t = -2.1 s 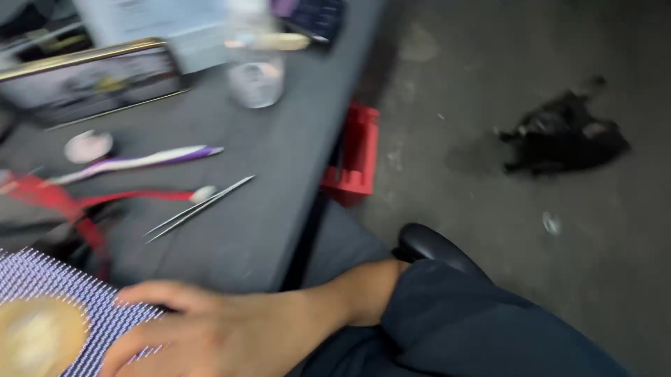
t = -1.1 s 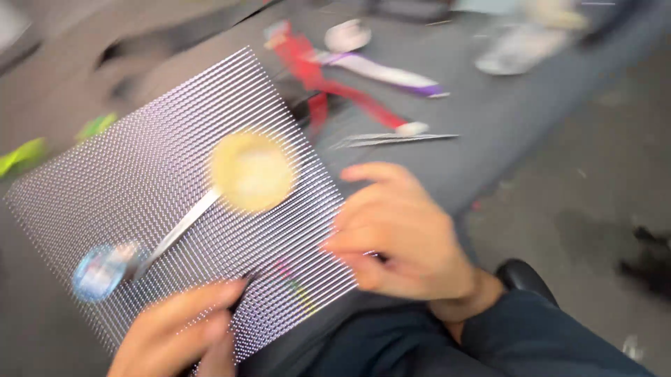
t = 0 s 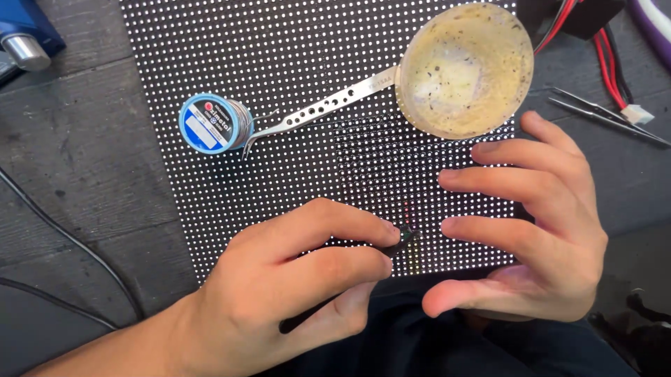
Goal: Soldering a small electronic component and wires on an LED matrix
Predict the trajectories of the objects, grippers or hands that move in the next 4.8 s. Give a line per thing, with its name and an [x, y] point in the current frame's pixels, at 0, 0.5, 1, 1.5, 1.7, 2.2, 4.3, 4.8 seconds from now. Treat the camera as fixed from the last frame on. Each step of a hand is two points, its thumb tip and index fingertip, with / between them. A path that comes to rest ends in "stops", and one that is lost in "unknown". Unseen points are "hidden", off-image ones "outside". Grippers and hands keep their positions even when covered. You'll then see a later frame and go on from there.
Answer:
black tweezers: [333, 291] [331, 297] [319, 344] outside hidden hidden hidden hidden
left hand: [373, 280]/[383, 268] [375, 275]/[385, 267] [373, 345]/[387, 310] unknown
right hand: [430, 313]/[448, 224] [431, 313]/[448, 225] [445, 346]/[459, 243] outside/[483, 320] outside/[513, 340] unknown

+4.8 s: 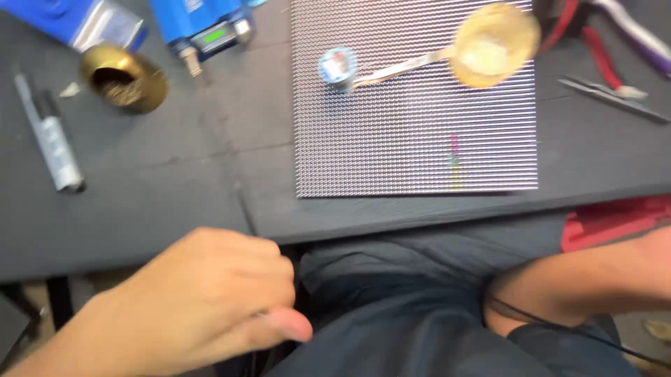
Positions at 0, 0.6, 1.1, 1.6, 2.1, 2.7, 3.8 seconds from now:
black tweezers: hidden [458, 83] [443, 82] [438, 102] [448, 119] [448, 128] [452, 132]
yellow and blue soldering iron: hidden [623, 174] [558, 199] [530, 212] [521, 209] [521, 209] [516, 245]
left hand: [303, 330]/[262, 321] [472, 89]/[469, 84] [458, 91]/[461, 77] [453, 109]/[461, 93] [463, 119]/[473, 103] [464, 127]/[476, 107] [467, 123]/[479, 109]

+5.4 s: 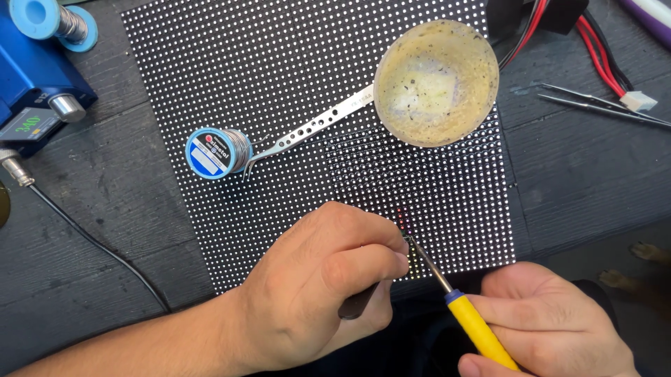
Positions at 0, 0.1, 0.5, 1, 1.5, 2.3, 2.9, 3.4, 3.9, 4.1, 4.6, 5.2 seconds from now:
black tweezers: [363, 296] [360, 297] [361, 301] [362, 299] [358, 297] [358, 296] [368, 307] [371, 311] [367, 312] [356, 303] [356, 305] [352, 309]
yellow and blue soldering iron: [483, 332] [481, 333] [485, 335] [487, 337] [487, 334] [517, 336] [503, 339] [496, 338] [494, 339] [495, 343] [483, 341] [472, 345]
left hand: [392, 258]/[396, 261] [392, 258]/[394, 262] [387, 257]/[397, 266] [391, 258]/[397, 263] [393, 259]/[393, 259] [392, 259]/[393, 260] [388, 269]/[401, 268] [391, 274]/[404, 274] [389, 271]/[401, 274] [388, 266]/[392, 270] [385, 267]/[390, 270] [381, 282]/[377, 276]
right hand: [455, 278]/[455, 267] [427, 259]/[427, 260] [457, 351]/[471, 324] [468, 353]/[483, 293] [469, 357]/[479, 299] outside/[497, 276] [492, 349]/[474, 288] [483, 370]/[477, 302] [485, 365]/[475, 314] [465, 331]/[459, 294] [464, 365]/[477, 302] [445, 356]/[461, 324]

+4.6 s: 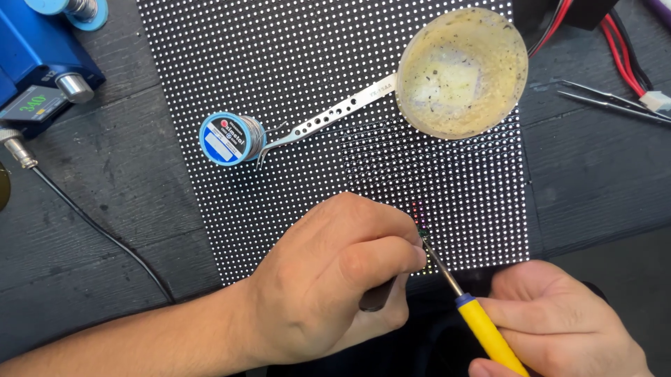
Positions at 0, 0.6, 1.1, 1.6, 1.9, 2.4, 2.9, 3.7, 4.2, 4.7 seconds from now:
black tweezers: [380, 292] [375, 297] [374, 294] [372, 291] [369, 294] [346, 277] [334, 293] [354, 298] stops
yellow and blue soldering iron: [492, 336] [482, 339] [472, 340] [475, 337] [463, 346] [425, 366] outside outside stops
left hand: [408, 255]/[417, 256] [403, 270]/[404, 262] [382, 270]/[387, 268] [364, 271]/[376, 277] [356, 272]/[374, 279] [346, 270]/[345, 279] [344, 300]/[349, 309] [360, 308]/[373, 311] [366, 309]/[373, 313] [365, 305]/[374, 315]
right hand: [471, 360]/[486, 297] [454, 349]/[471, 319] [447, 323]/[473, 351] [470, 319]/[463, 320] [426, 331]/[454, 366] outside outside outside outside outside

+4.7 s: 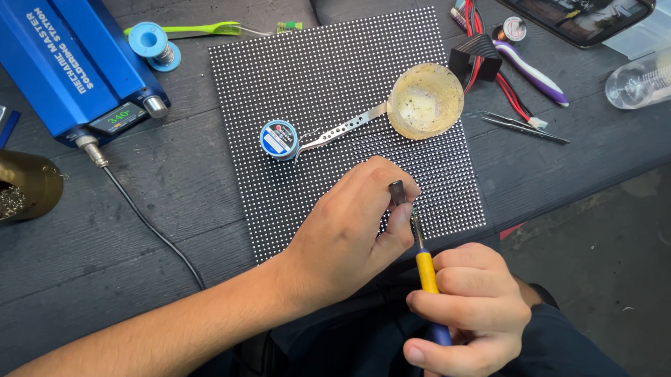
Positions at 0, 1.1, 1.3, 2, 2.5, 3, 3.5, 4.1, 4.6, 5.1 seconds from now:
black tweezers: [398, 196] [395, 197] [396, 199] [392, 186] [396, 186] [393, 183] [439, 189] [599, 163] hidden hidden
yellow and blue soldering iron: [430, 281] [448, 284] [478, 272] [534, 221] [528, 224] [530, 224] [643, 181] outside outside outside
left hand: [401, 204]/[411, 196] [398, 206]/[410, 195] [399, 207]/[409, 196] [407, 192]/[419, 177] [411, 187]/[419, 171] [409, 185]/[420, 170] [453, 186]/[475, 171] [590, 170]/[604, 164] [514, 155]/[511, 141] [447, 152]/[437, 144]
right hand: [429, 357]/[412, 350] [463, 358]/[453, 343] [511, 353]/[511, 333] [613, 291]/[538, 241] [594, 280]/[526, 248] [595, 282]/[529, 247] outside/[654, 212] outside outside outside

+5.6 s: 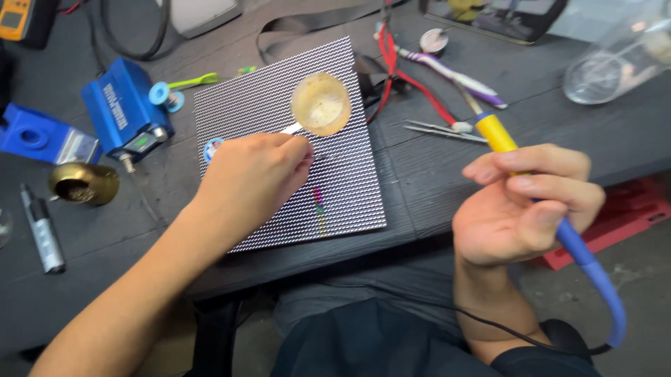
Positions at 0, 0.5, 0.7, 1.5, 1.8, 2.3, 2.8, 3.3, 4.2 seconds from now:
black tweezers: hidden hidden [285, 128] [235, 141] [237, 140] [231, 137] [245, 144] stops
yellow and blue soldering iron: [511, 152] [498, 158] [492, 155] [478, 147] [478, 145] [478, 142] [477, 145] [476, 145] [459, 144]
left hand: [302, 159]/[291, 169] [288, 163]/[285, 162] [282, 149]/[274, 156] [257, 156]/[242, 137] [255, 153]/[247, 138] [251, 154]/[245, 136] [256, 157]/[257, 146] stops
right hand: [558, 203]/[529, 185] [551, 211]/[521, 189] [544, 209]/[515, 188] [523, 218]/[498, 187] [519, 228]/[494, 181] [520, 234]/[495, 170] [520, 228]/[494, 176] [519, 231]/[494, 177] [493, 215]/[472, 181]

